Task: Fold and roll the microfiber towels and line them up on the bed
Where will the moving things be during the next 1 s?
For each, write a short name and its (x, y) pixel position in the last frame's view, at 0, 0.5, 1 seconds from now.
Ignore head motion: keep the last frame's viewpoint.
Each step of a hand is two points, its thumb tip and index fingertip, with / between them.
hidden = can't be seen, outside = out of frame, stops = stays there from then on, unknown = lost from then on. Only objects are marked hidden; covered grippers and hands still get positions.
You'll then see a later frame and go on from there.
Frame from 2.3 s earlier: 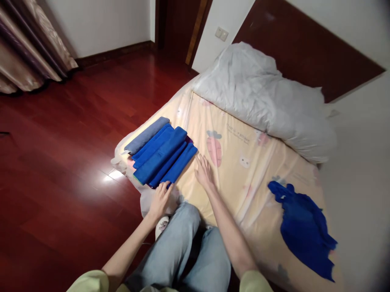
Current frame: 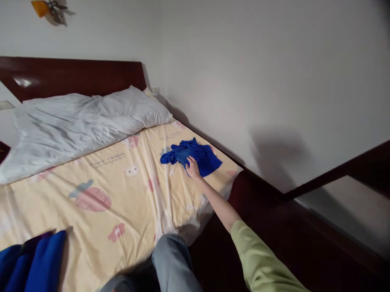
blue microfiber towel: (197, 157) (196, 159) (153, 230)
right hand: (187, 165)/(186, 159) (187, 152)/(189, 148) (172, 265)/(169, 267)

